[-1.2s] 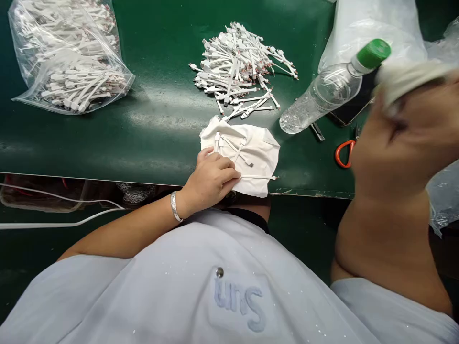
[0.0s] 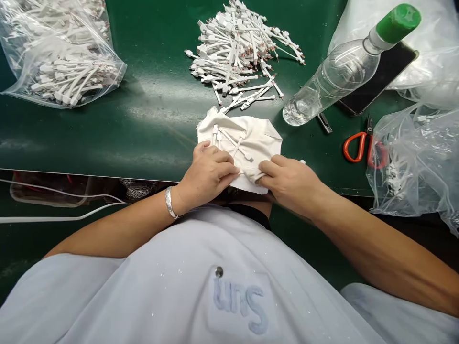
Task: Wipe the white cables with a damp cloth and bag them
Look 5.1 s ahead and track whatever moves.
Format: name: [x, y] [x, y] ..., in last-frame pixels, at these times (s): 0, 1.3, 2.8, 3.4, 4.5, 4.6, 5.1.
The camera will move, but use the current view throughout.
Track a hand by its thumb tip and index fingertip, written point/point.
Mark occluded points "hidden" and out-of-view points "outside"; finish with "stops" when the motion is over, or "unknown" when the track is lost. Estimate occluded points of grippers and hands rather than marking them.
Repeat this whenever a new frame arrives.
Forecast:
small white wiping cloth: [254, 175] [298, 194] [284, 191] [277, 193] [249, 178] [251, 174] [233, 156]
short white cable: [244, 173] [260, 173] [256, 177] [211, 126] [176, 127] stops
short white cable: [237, 146] [237, 146] [237, 146] [237, 146] [215, 165] stops
left hand: [237, 173]/[237, 176] [239, 167]/[235, 175] [239, 176]/[234, 179] [199, 135]/[210, 135] [199, 171]/[192, 176] [198, 163]/[192, 168] [205, 170]/[205, 173]
right hand: [265, 178]/[265, 187] [303, 200]/[286, 195] [283, 196]/[273, 195] [277, 199]/[269, 202] [258, 183]/[249, 187] [260, 178]/[250, 183] [240, 168]/[236, 173]

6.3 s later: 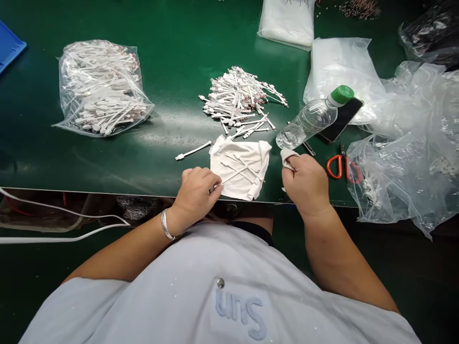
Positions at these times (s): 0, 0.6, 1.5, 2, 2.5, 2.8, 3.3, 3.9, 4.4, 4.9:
small white wiping cloth: [288, 157] [327, 146] [253, 187] [242, 185] [236, 179] [247, 175] [247, 186] [251, 194] [248, 183] [252, 186]
short white cable: [232, 176] [235, 174] [231, 177] [232, 174] [227, 177] [229, 176] [206, 174] [193, 153] stops
short white cable: hidden hidden [233, 168] [233, 168] [233, 168] [233, 168] [233, 168] [240, 171] [232, 185] [232, 185]
left hand: [220, 185]/[218, 188] [220, 184]/[217, 188] [217, 178]/[213, 183] [217, 182]/[218, 180] [218, 181]/[217, 182] [219, 182]/[216, 183] [200, 177]/[200, 180] [226, 164]/[226, 164] [222, 184]/[220, 185] [221, 183]/[220, 184]
right hand: [289, 167]/[282, 169] [317, 153]/[318, 153] [256, 193]/[250, 198] [245, 192]/[238, 195] [242, 188]/[235, 191] [256, 185]/[246, 187] [255, 193]/[246, 196] [260, 200]/[251, 206] [255, 192]/[246, 195] [259, 190]/[255, 199]

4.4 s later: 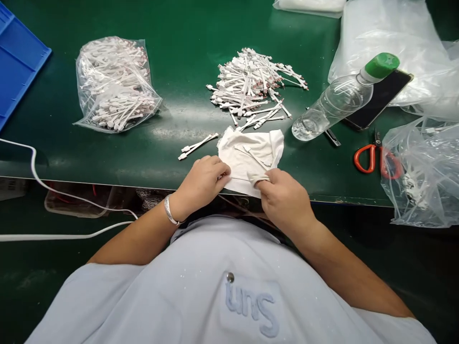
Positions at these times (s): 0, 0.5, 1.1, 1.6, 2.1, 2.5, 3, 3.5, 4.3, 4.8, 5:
small white wiping cloth: [257, 177] [262, 180] [279, 184] [300, 188] [252, 187] [268, 187] [267, 184] [267, 184] [264, 185] [290, 188] [324, 183]
short white cable: [240, 179] [241, 179] [247, 178] [249, 183] [236, 183] [244, 182] [244, 181] [201, 151] [198, 149] stops
short white cable: [250, 155] [250, 155] [250, 155] [250, 155] [250, 155] [250, 155] [250, 155] [250, 155] [257, 156] [245, 171] [243, 171]
left hand: [230, 178]/[228, 178] [228, 177]/[228, 178] [228, 176]/[227, 178] [226, 187]/[234, 190] [228, 184]/[229, 182] [228, 183]/[227, 184] [229, 183]/[227, 184] [187, 161]/[185, 163] [245, 148]/[243, 153] [229, 172]/[224, 177] [227, 179]/[228, 171]
right hand: [265, 187]/[255, 189] [270, 185]/[265, 194] [291, 191]/[280, 196] [302, 195]/[291, 198] [256, 193]/[252, 200] [270, 191]/[267, 199] [269, 191]/[264, 197] [271, 193]/[265, 199] [271, 193]/[262, 198] [286, 190]/[278, 189] [318, 177]/[317, 167]

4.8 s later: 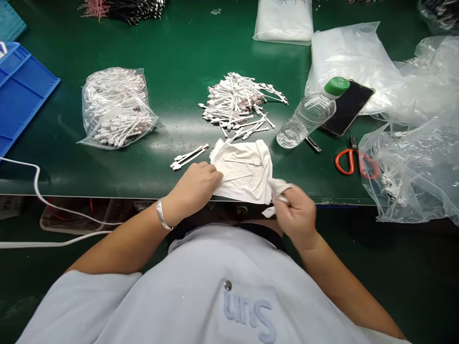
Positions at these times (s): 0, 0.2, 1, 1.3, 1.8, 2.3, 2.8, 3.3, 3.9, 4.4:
small white wiping cloth: [278, 192] [305, 185] [234, 186] [249, 181] [237, 187] [272, 173] [272, 179] [272, 179] [240, 190] [240, 191]
short white cable: [236, 179] [234, 178] [238, 179] [234, 181] [238, 178] [237, 177] [237, 178] [237, 181] [226, 190] [226, 191]
left hand: [221, 181]/[217, 185] [219, 187]/[220, 179] [222, 184]/[224, 184] [222, 184]/[223, 186] [221, 184]/[223, 186] [221, 184]/[223, 180] [221, 184]/[222, 183] [218, 187]/[221, 191] [217, 192]/[217, 191] [218, 191]/[219, 193]
right hand: [274, 194]/[266, 194] [299, 180]/[299, 171] [242, 193]/[234, 191] [252, 189]/[244, 187] [244, 191]/[239, 193] [270, 181]/[264, 183] [271, 185]/[263, 184] [272, 186]/[263, 186] [246, 197]/[237, 200] [250, 193]/[243, 200]

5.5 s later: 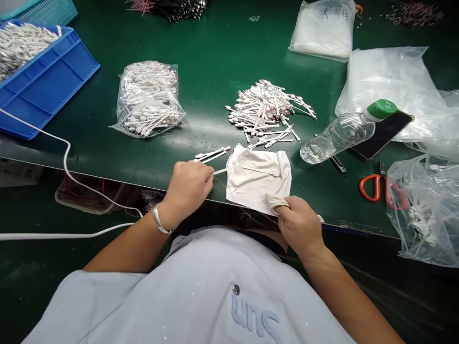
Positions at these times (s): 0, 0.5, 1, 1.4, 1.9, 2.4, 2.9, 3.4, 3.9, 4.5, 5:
small white wiping cloth: [276, 202] [276, 202] [276, 200] [292, 200] [253, 197] [257, 193] [277, 188] [276, 192] [254, 193] [273, 181] [269, 194]
short white cable: [219, 172] [209, 166] stops
short white cable: [262, 171] [286, 172] [287, 173] [254, 185] [258, 183] [252, 190] [256, 188] [253, 183] [254, 182] [251, 185] [225, 180]
left hand: [210, 176]/[210, 179] [280, 177]/[276, 180] [276, 175]/[276, 181] [235, 191]/[242, 190] [244, 193]/[243, 197] [243, 193]/[241, 198] [244, 190]/[241, 193] [241, 191]/[240, 187] [240, 189]/[239, 191] [242, 191]/[239, 194] [219, 182]/[216, 187]
right hand: [284, 206]/[276, 212] [285, 206]/[273, 208] [283, 205]/[273, 207] [299, 209]/[286, 208] [262, 202]/[254, 204] [265, 197]/[258, 201] [281, 196]/[271, 198] [277, 197]/[268, 202] [264, 196]/[257, 201] [280, 190]/[270, 191] [269, 197]/[266, 200]

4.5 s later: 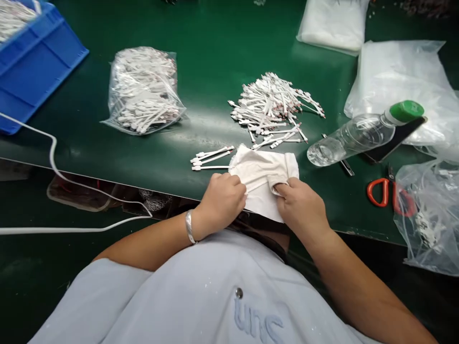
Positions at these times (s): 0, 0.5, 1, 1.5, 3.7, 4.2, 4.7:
small white wiping cloth: [278, 183] [273, 196] [272, 196] [271, 197] hidden [273, 198] [272, 197]
short white cable: [255, 186] [226, 182] hidden hidden hidden hidden hidden
small bunch of white cables: hidden hidden [214, 155] [184, 150] hidden hidden hidden
short white cable: hidden hidden hidden hidden [264, 103] [314, 96] [317, 91]
left hand: [246, 194]/[241, 196] [221, 185]/[218, 189] [205, 162]/[204, 163] [169, 151]/[170, 152] [257, 97]/[248, 91] [290, 88]/[298, 87] [299, 94]/[298, 93]
right hand: [285, 193]/[274, 193] [273, 200]/[269, 203] stops

